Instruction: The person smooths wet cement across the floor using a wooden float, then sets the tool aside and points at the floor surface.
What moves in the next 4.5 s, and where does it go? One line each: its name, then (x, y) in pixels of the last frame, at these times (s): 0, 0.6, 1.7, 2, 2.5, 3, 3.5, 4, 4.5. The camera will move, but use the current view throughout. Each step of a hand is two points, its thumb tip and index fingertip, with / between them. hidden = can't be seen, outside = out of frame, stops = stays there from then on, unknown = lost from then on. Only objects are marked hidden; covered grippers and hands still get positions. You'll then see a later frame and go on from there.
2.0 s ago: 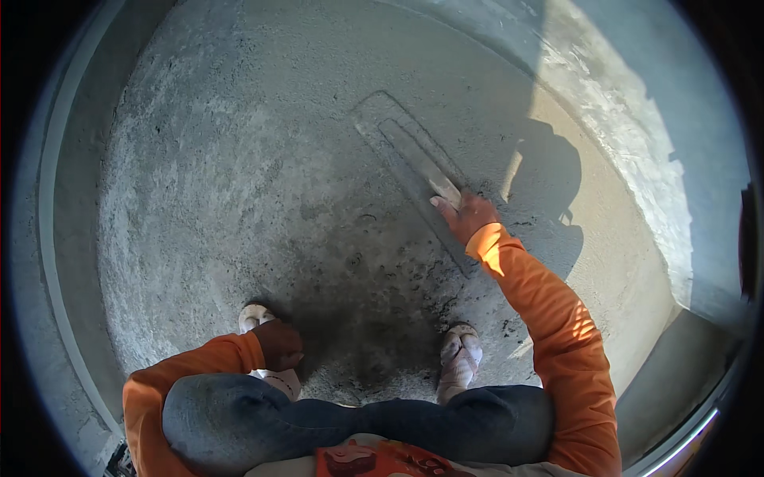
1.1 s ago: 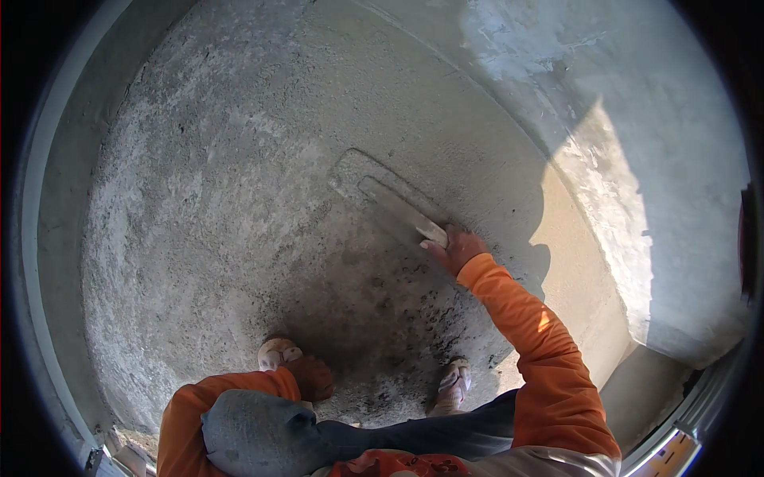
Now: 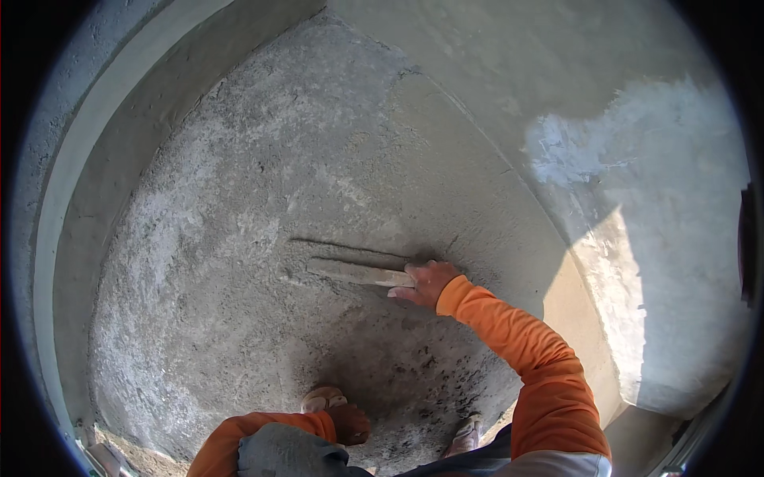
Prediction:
wooden cement float: (370, 271) (452, 151) (439, 348) (464, 344) (530, 273) (475, 388) (538, 330) (502, 378) (497, 355)
left hand: (365, 436)/(360, 432) (361, 437)/(356, 432) (351, 428)/(341, 424) (350, 423)/(340, 418) (351, 427)/(336, 422) (341, 407)/(326, 403) (490, 337)/(463, 343) (461, 429)/(458, 418) (465, 429)/(459, 416)
right hand: (397, 281)/(419, 264) (460, 173)/(480, 175) (448, 369)/(459, 354) (479, 368)/(486, 353) (536, 297)/(542, 288) (482, 402)/(488, 388) (539, 346)/(541, 337) (503, 397)/(508, 388) (498, 373)/(505, 364)

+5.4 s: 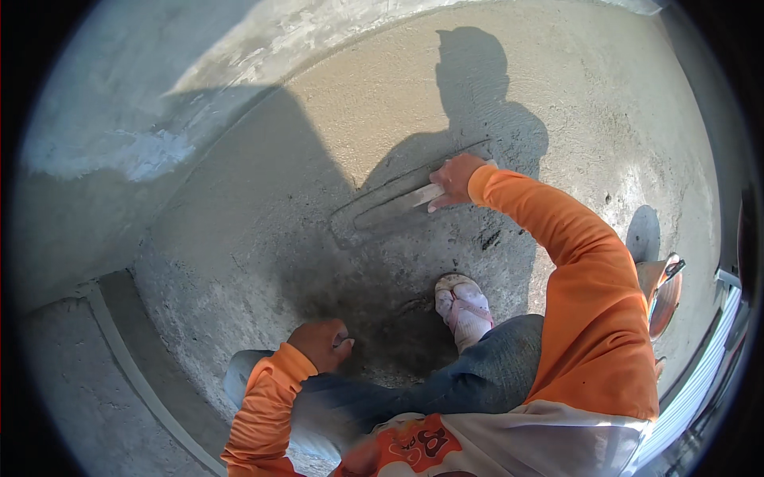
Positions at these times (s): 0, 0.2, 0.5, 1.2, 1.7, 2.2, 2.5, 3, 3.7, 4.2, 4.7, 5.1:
wooden cement float: (412, 197) (430, 247) (453, 106) (516, 225) (590, 168) (530, 200) (541, 192) (503, 217) (471, 223) (446, 205) (463, 220) (468, 235)
left hand: (352, 344)/(340, 339) (359, 346)/(348, 340) (360, 352)/(350, 344) (369, 347)/(361, 335) (363, 349)/(354, 340) (370, 349)/(362, 337) (368, 354)/(362, 340) (372, 358)/(366, 344) (380, 389)/(368, 380) (379, 377)/(370, 365) (376, 359)/(368, 345) (379, 357)/(372, 342)
right hand: (434, 209)/(446, 184) (454, 253)/(461, 225) (474, 123)/(490, 108) (540, 241)/(553, 224) (593, 172)/(604, 192) (546, 231)/(562, 235) (550, 230)/(565, 234) (527, 247)/(547, 239) (497, 229)/(510, 207) (474, 228)/(492, 210) (489, 238)/(510, 223) (498, 256)/(517, 239)

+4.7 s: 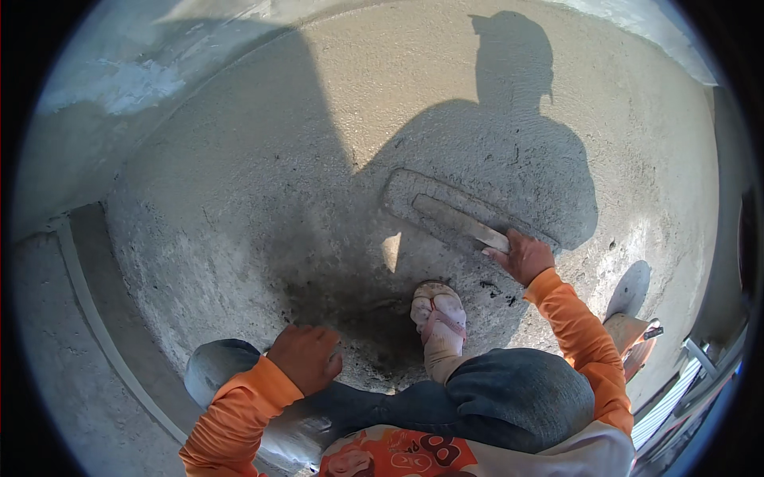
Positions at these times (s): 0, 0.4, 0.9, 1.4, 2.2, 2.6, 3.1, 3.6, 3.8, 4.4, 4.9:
wooden cement float: (466, 224) (466, 240) (493, 238) (531, 214) (411, 163) (281, 209) (175, 265) (243, 294) (319, 261) (405, 259) (476, 332)
left hand: (340, 363)/(334, 345) (343, 361)/(339, 343) (345, 357)/(341, 340) (344, 362)/(338, 346) (340, 414)/(330, 400) (300, 442)/(291, 429) (243, 443)/(238, 432) outside outside outside outside
right hand: (488, 253)/(513, 242) (491, 273)/(515, 260) (508, 271)/(527, 265) (540, 255)/(560, 260) (452, 178)/(482, 163) (316, 212)/(344, 180) (183, 274)/(195, 256) (251, 312)/(262, 299) (333, 300)/(360, 297) (373, 286)/(383, 297) (452, 334)/(441, 342)

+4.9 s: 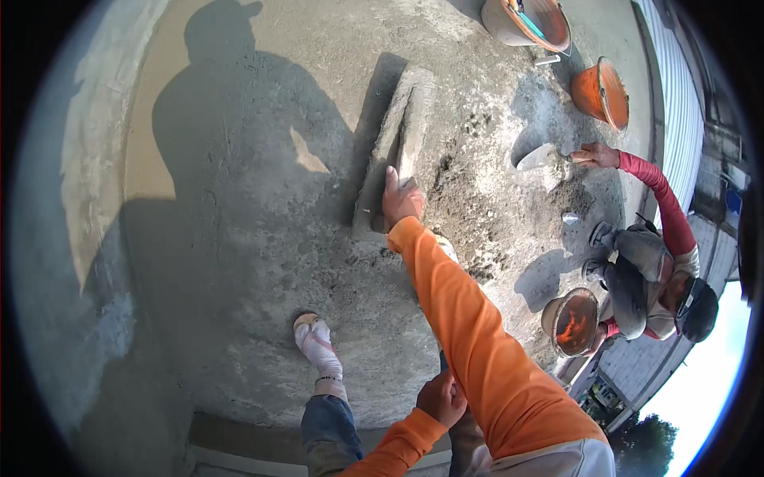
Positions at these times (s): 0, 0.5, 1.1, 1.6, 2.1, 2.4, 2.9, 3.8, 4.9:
wooden cement float: (399, 149) (392, 178) (296, 284) (464, 283) (483, 296) (439, 328) (487, 338) (476, 382) (476, 382)
left hand: (458, 391)/(455, 385) (315, 323)/(311, 318) (308, 327)/(309, 313) (325, 331)/(310, 319) (436, 444)/(432, 441) (415, 418)/(415, 413) (419, 418)/(428, 415) (114, 442)/(91, 430) (199, 441)/(156, 417)
right hand: (383, 172)/(400, 185) (381, 204)/(396, 215) (314, 305)/(328, 299) (457, 308)/(464, 310) (475, 311)/(478, 315) (445, 351)/(455, 351) (481, 347)/(483, 353) (374, 424)/(385, 409) (373, 427)/(383, 410)

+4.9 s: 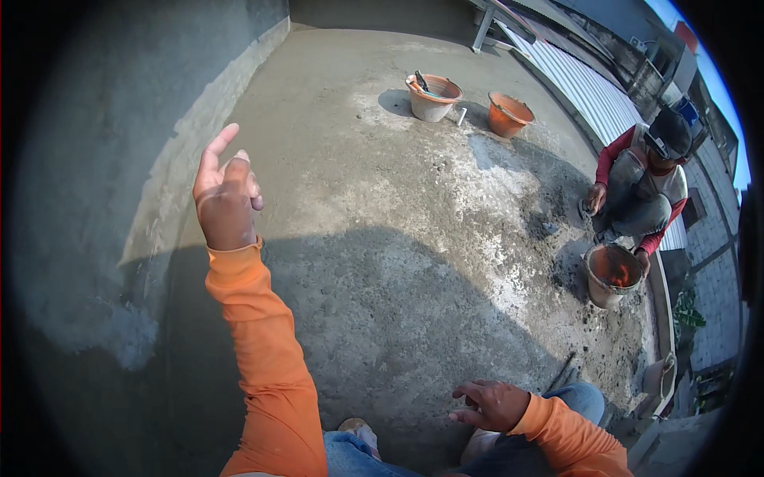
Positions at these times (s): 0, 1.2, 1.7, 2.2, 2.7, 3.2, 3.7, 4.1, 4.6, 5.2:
left hand: (243, 159)/(234, 131) (321, 202)/(310, 172) (324, 201)/(309, 169) (325, 202)/(308, 173) (323, 204)/(315, 171) (316, 213)/(319, 181) (329, 230)/(338, 205) (355, 255)/(347, 233) (377, 278)/(364, 256) (308, 267)/(290, 257)
right hand: (456, 418)/(461, 396) (459, 424)/(464, 400) (461, 425)/(465, 401) (460, 426)/(465, 402) (458, 428)/(464, 404) (446, 428)/(452, 405) (439, 444)/(440, 414) (441, 451)/(444, 421) (427, 443)/(430, 413) (588, 248)/(605, 235)

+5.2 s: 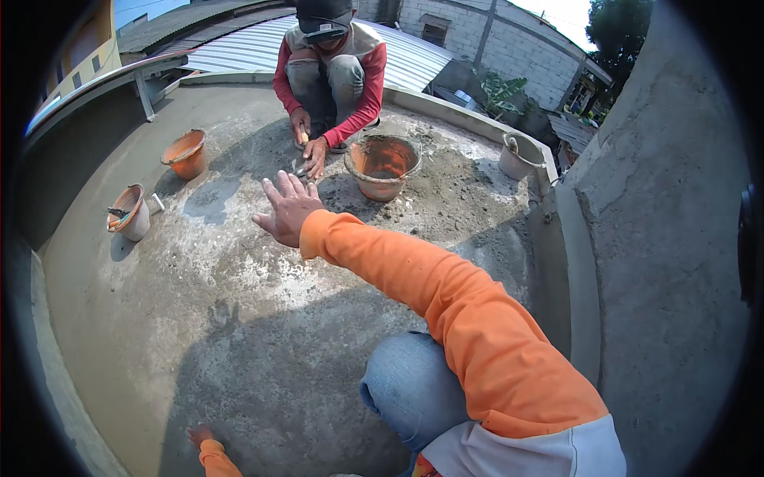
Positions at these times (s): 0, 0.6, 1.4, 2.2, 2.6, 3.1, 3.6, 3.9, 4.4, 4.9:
left hand: (199, 424)/(188, 430) (204, 453)/(200, 462) (203, 449)/(201, 459) (198, 432)/(186, 440) (191, 419)/(179, 428) (190, 419)/(178, 422) (193, 442)/(188, 440) (200, 444)/(195, 442) (198, 433)/(197, 431) (204, 433)/(200, 433)

